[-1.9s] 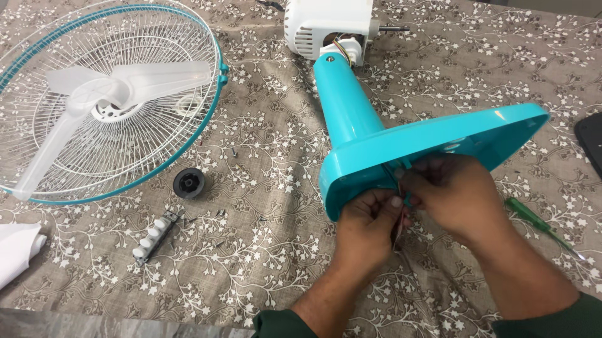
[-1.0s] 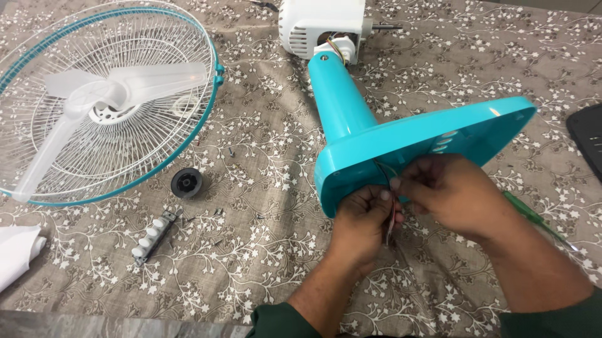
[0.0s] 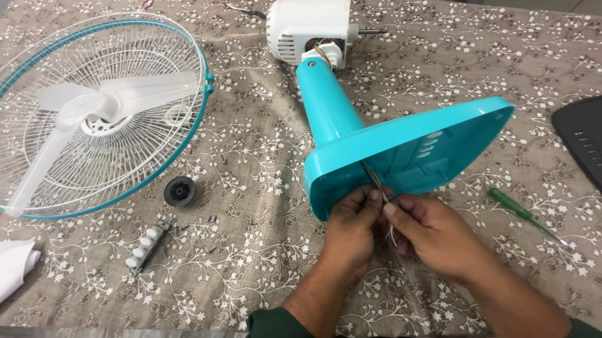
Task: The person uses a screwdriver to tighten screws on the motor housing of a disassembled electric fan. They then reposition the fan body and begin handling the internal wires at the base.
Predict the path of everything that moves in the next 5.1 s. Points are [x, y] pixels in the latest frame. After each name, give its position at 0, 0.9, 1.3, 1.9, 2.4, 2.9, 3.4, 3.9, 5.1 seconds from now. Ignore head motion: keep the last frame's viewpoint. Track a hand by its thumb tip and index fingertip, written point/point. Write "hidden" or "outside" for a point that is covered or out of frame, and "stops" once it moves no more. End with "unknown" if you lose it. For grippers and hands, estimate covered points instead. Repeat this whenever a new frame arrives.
bundle of thin coloured fan wires: [383, 192] [381, 193] [380, 187] [378, 181] [377, 185] [379, 185] [377, 184] [371, 184] [379, 188]
left hand: [378, 193]/[389, 197] [372, 190]/[384, 194] [371, 189]/[375, 193] [381, 183]/[377, 192] [370, 187]/[370, 193] [378, 184]/[377, 190] [373, 185]/[374, 193] [381, 193]/[385, 194] [363, 179]/[368, 185]
right hand: [388, 210]/[387, 226] [390, 217]/[385, 230] [395, 204]/[392, 195] [390, 202]/[386, 192] [387, 203]/[384, 192] [387, 203]/[382, 192] [388, 204]/[384, 190] [391, 201]/[382, 204] [391, 206]/[387, 214]

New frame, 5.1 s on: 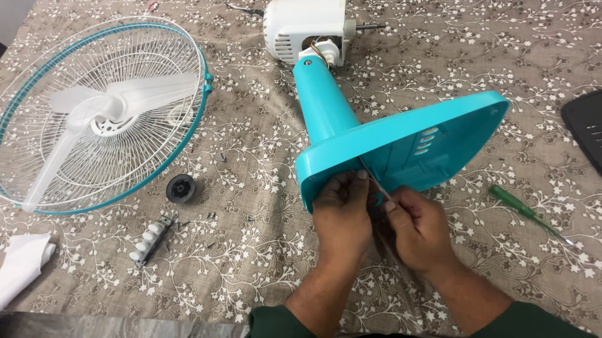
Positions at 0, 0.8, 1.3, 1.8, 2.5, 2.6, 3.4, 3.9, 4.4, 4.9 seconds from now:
bundle of thin coloured fan wires: [377, 185] [383, 182] [383, 182] [385, 183] [381, 185] [377, 182] [370, 184] [371, 184] [371, 194] [369, 202]
left hand: [360, 175]/[365, 182] [379, 177]/[379, 187] [374, 175]/[372, 185] [381, 182]/[377, 189] [377, 184]/[375, 191] [376, 190]/[372, 189] [377, 198]/[377, 195] [378, 197]/[374, 200] [371, 196]/[378, 198] [367, 215]/[377, 216]
right hand: [389, 202]/[385, 211] [388, 197]/[384, 191] [393, 196]/[389, 184] [393, 195]/[390, 186] [388, 197]/[385, 189] [386, 198]/[382, 190] [386, 203]/[385, 197] [388, 203]/[388, 198] [392, 206]/[387, 200] [398, 223]/[389, 224]

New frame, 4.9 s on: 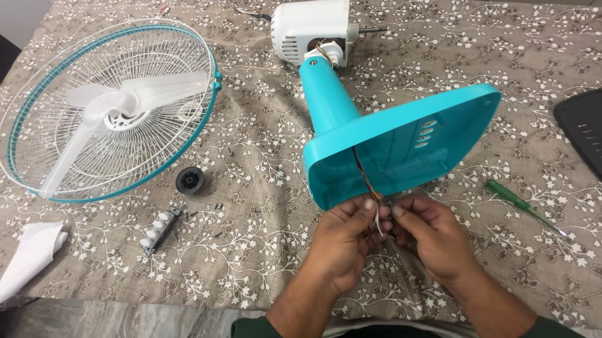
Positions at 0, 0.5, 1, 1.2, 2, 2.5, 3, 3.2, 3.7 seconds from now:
left hand: [369, 202]/[379, 203] [373, 217]/[381, 216] [375, 213]/[373, 206] [376, 212]/[375, 203] [368, 200]/[365, 187] [376, 204]/[380, 213] [364, 179]/[369, 181] stops
right hand: [398, 212]/[390, 213] [392, 205]/[377, 209] [385, 229]/[383, 235] [384, 232]/[380, 236] [388, 232]/[388, 240] [389, 232]/[393, 241] [389, 238]/[394, 244] [387, 243]/[394, 248] [429, 170]/[400, 181]

